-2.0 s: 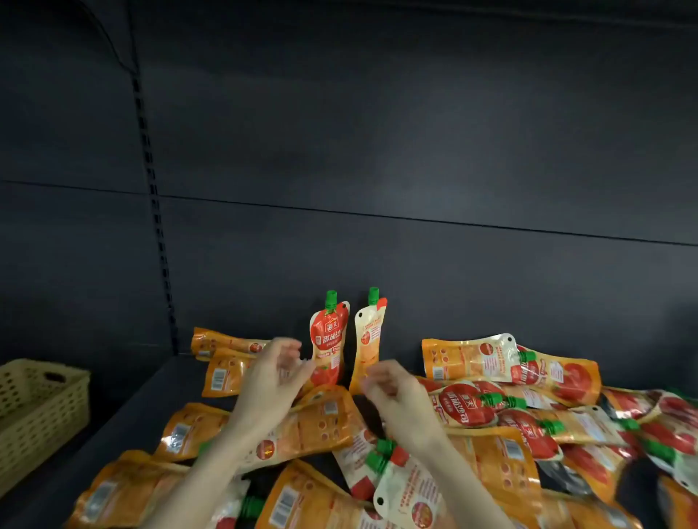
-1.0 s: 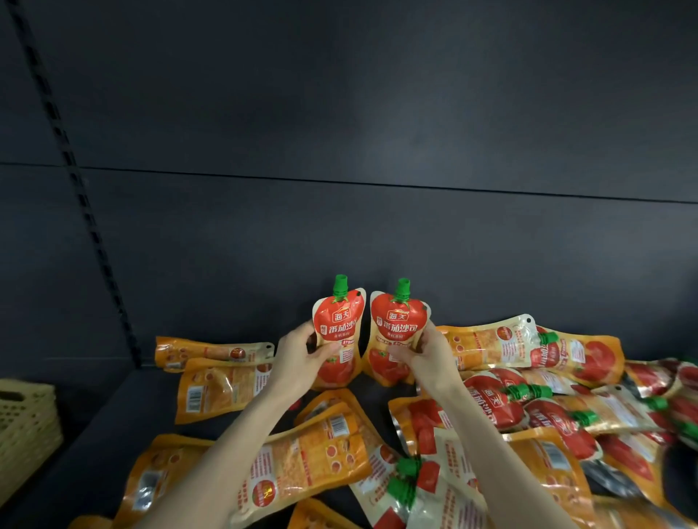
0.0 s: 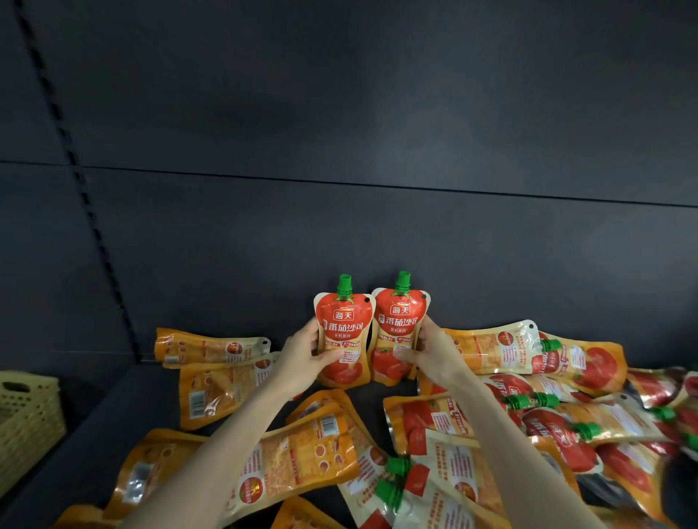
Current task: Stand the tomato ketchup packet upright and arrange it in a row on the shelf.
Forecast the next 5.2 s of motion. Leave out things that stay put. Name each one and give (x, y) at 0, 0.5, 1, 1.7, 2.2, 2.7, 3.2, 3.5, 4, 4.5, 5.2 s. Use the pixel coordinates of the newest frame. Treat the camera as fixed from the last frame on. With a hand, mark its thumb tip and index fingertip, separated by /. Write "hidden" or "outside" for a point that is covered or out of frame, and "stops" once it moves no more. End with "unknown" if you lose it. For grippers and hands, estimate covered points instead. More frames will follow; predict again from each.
red and orange ketchup pouch with green cap: (213, 348) (213, 348) (213, 348) (213, 348) (206, 360) (181, 342) (185, 335) (179, 340) (172, 342) (189, 348) (180, 347)
red and orange ketchup pouch with green cap: (227, 388) (227, 388) (227, 388) (234, 390) (226, 389) (202, 373) (228, 341) (213, 338) (243, 340) (228, 343) (241, 346)
left hand: (346, 348)/(338, 317) (349, 350)/(341, 321) (331, 359)/(318, 332) (209, 360)/(203, 327) (204, 351)/(201, 342) (163, 336)/(162, 332) (179, 345)/(180, 338) (187, 348)/(189, 326) (152, 329)/(191, 322) (188, 359)/(205, 328) (199, 361)/(182, 333)
right hand: (391, 345)/(401, 317) (394, 346)/(406, 322) (410, 351)/(423, 328) (258, 373)/(267, 352) (237, 392)/(263, 352) (221, 369)/(242, 314) (244, 315)/(221, 288) (222, 314)/(233, 239) (244, 335)/(265, 319) (231, 332)/(244, 307) (221, 347)/(259, 317)

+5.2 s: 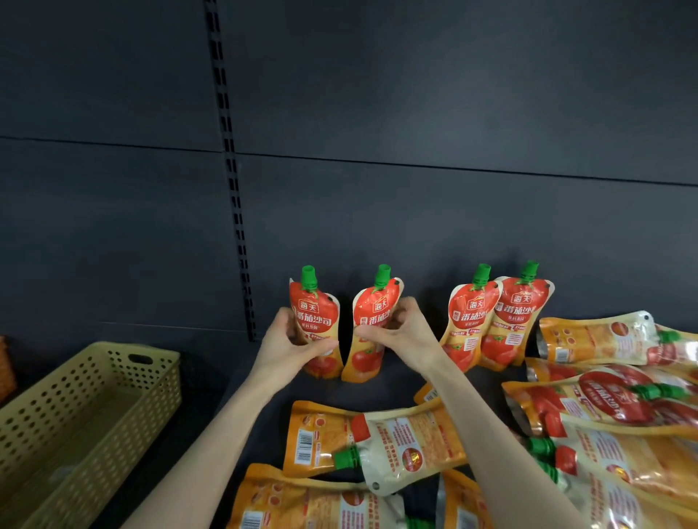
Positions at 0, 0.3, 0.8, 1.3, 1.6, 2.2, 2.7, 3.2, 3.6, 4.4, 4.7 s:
red and orange ketchup pouch with green cap: (316, 327) (320, 325) (328, 317) (332, 317) (332, 317) (338, 308) stops
red and orange ketchup pouch with green cap: (372, 328) (378, 328) (388, 316) (389, 314) (391, 314) (398, 302) stops
red and orange ketchup pouch with green cap: (411, 445) (411, 445) (411, 445) (411, 445) (411, 445) (411, 445) (411, 445) (411, 445) (411, 445) (407, 431) (402, 425)
left hand: (336, 341)/(314, 314) (329, 342)/(314, 318) (336, 333)/(322, 311) (339, 337)/(332, 309) (339, 337)/(330, 309) (351, 339)/(341, 328) (473, 338)/(443, 313) (468, 330)/(449, 308) (468, 333)/(443, 313) (399, 468)/(346, 400) (376, 452)/(340, 411)
right hand: (356, 328)/(381, 302) (372, 334)/(382, 305) (381, 319)/(395, 292) (384, 329)/(396, 303) (386, 329)/(401, 302) (436, 333)/(436, 320) (516, 331)/(535, 309) (514, 326)/(521, 306) (521, 327)/(535, 306) (444, 433)/(458, 368) (417, 446)/(430, 391)

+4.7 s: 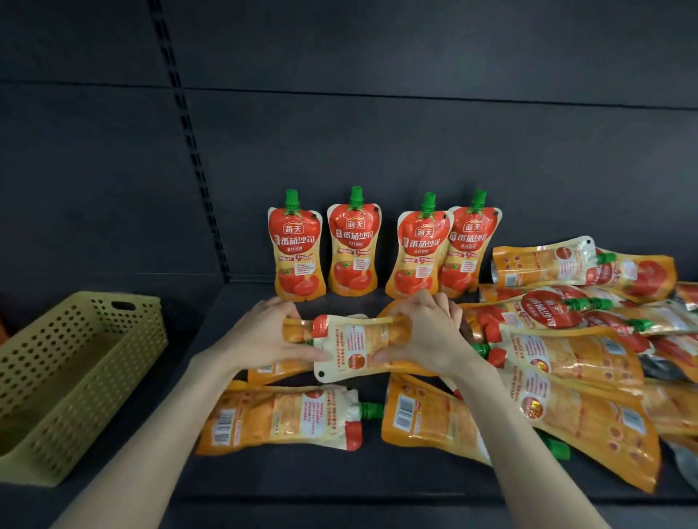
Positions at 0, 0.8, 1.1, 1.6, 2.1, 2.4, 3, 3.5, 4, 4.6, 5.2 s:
red and orange ketchup pouch with green cap: (289, 344) (288, 299) (284, 297) (280, 297) (281, 300) (282, 303) (285, 294) (291, 282) (293, 280) (278, 264) (278, 264)
red and orange ketchup pouch with green cap: (365, 345) (368, 294) (363, 293) (351, 295) (348, 297) (337, 301) (342, 289) (350, 271) (351, 273) (350, 258) (350, 258)
left hand: (331, 357)/(303, 330) (292, 308)/(275, 284) (290, 303)/(274, 282) (297, 308)/(290, 269) (282, 305)/(290, 271) (294, 309)/(290, 274) (299, 310)/(277, 271) (301, 300)/(279, 271) (302, 297)/(281, 268) (308, 312)/(301, 300) (526, 458)/(472, 410)
right hand: (370, 354)/(386, 311) (351, 298)/(362, 272) (351, 296)/(356, 274) (339, 294)/(348, 267) (360, 290)/(348, 277) (336, 297)/(341, 265) (330, 295)/(350, 269) (347, 283)/(361, 259) (348, 284)/(360, 260) (394, 298)/(397, 285) (562, 413)/(554, 372)

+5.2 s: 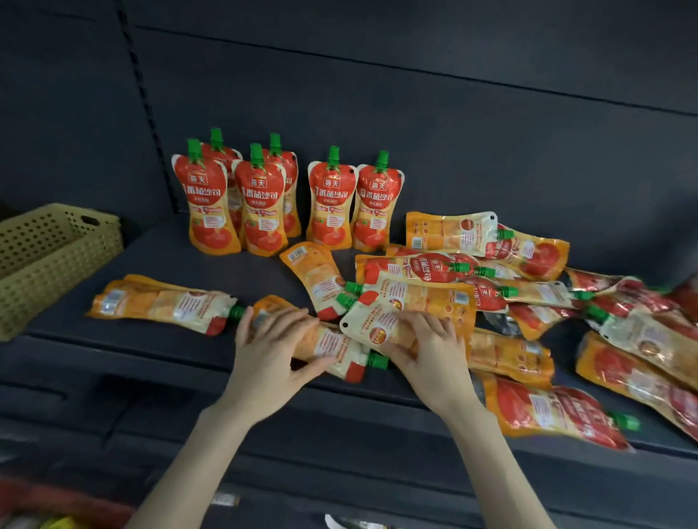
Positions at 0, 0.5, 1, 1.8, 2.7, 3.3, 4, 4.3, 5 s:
red and orange ketchup pouch with green cap: (311, 339) (312, 352) (294, 296) (213, 229) (224, 234) (218, 231) (210, 229) stops
red and orange ketchup pouch with green cap: (398, 333) (408, 349) (390, 318) (271, 240) stops
red and orange ketchup pouch with green cap: (409, 268) (409, 268) (409, 268) (409, 268) (409, 268) (409, 268) (409, 268) (412, 270) (395, 244)
red and orange ketchup pouch with green cap: hidden hidden hidden hidden hidden hidden hidden (468, 266) (432, 265)
left hand: (334, 356)/(319, 325) (343, 367)/(311, 344) (284, 284)/(294, 294) (211, 222)/(212, 212) (223, 251)/(217, 221) (216, 253)/(200, 229) (354, 281)/(352, 270) (408, 271)/(388, 248) (402, 246)/(381, 236)
right hand: (386, 335)/(396, 306) (389, 346)/(411, 311) (383, 294)/(387, 274) (267, 228)/(272, 213) (261, 242)/(282, 213) (264, 245)/(287, 225) (404, 266)/(407, 260) (430, 277)/(448, 254) (442, 256)/(453, 237)

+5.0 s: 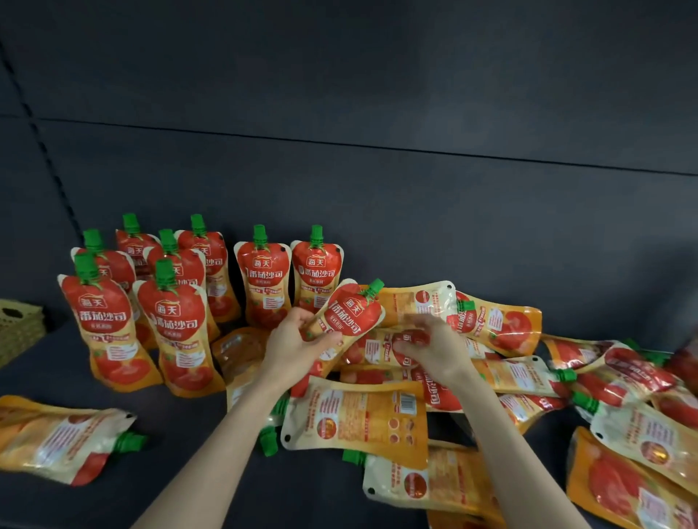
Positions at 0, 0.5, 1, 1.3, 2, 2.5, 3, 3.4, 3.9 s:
red and orange ketchup pouch with green cap: (339, 325) (338, 317) (312, 313) (312, 313) (308, 311) (303, 302) stops
red and orange ketchup pouch with green cap: (384, 348) (392, 336) (369, 310) stops
red and orange ketchup pouch with green cap: (244, 371) (244, 371) (244, 371) (244, 371) (244, 371) (244, 371) (244, 371) (264, 393) (271, 432)
red and orange ketchup pouch with green cap: (358, 419) (358, 419) (358, 419) (358, 419) (358, 419) (358, 419) (353, 427) (377, 415) (366, 410)
left hand: (342, 330)/(321, 318) (340, 325)/(321, 311) (320, 311)/(314, 290) (318, 328)/(308, 297) (311, 328)/(300, 298) (300, 342)/(283, 311) (292, 424)/(285, 395) (293, 456)/(286, 409) (305, 528)/(301, 453)
right hand: (393, 339)/(407, 312) (397, 338)/(413, 302) (365, 267)/(373, 234) (358, 325)/(370, 299) (358, 324)/(371, 298) (364, 333)/(382, 309) (357, 428)/(370, 374) (385, 421)/(400, 375) (382, 421)/(403, 379)

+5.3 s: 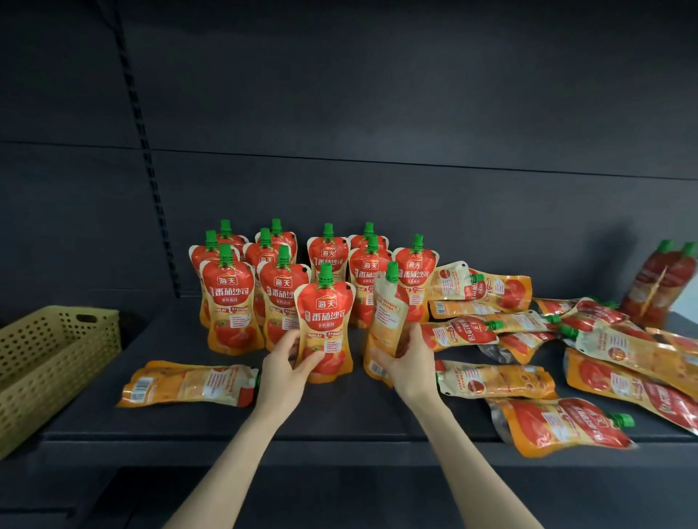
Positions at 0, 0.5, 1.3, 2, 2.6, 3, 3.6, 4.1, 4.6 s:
red and orange ketchup pouch with green cap: (386, 327) (381, 329) (380, 330) (371, 309) stops
red and orange ketchup pouch with green cap: (191, 385) (191, 385) (191, 385) (191, 385) (191, 385) (191, 385) (191, 385) (246, 392) (251, 392)
red and orange ketchup pouch with green cap: (494, 381) (494, 381) (494, 381) (494, 381) (494, 381) (494, 381) (494, 381) (461, 375) (449, 373)
left hand: (323, 349)/(314, 331) (322, 350)/(314, 330) (322, 351)/(314, 331) (325, 340)/(315, 320) (325, 344)/(310, 319) (294, 368)/(288, 347) (303, 426)/(289, 397) (301, 415)/(296, 408) (306, 402)/(307, 397)
right hand: (369, 346)/(392, 322) (381, 320)/(376, 304) (375, 337)/(385, 318) (368, 326)/(376, 307) (370, 328)/(378, 308) (383, 341)/(389, 321) (408, 395)/(413, 368) (408, 388)/(404, 379) (398, 396)/(397, 366)

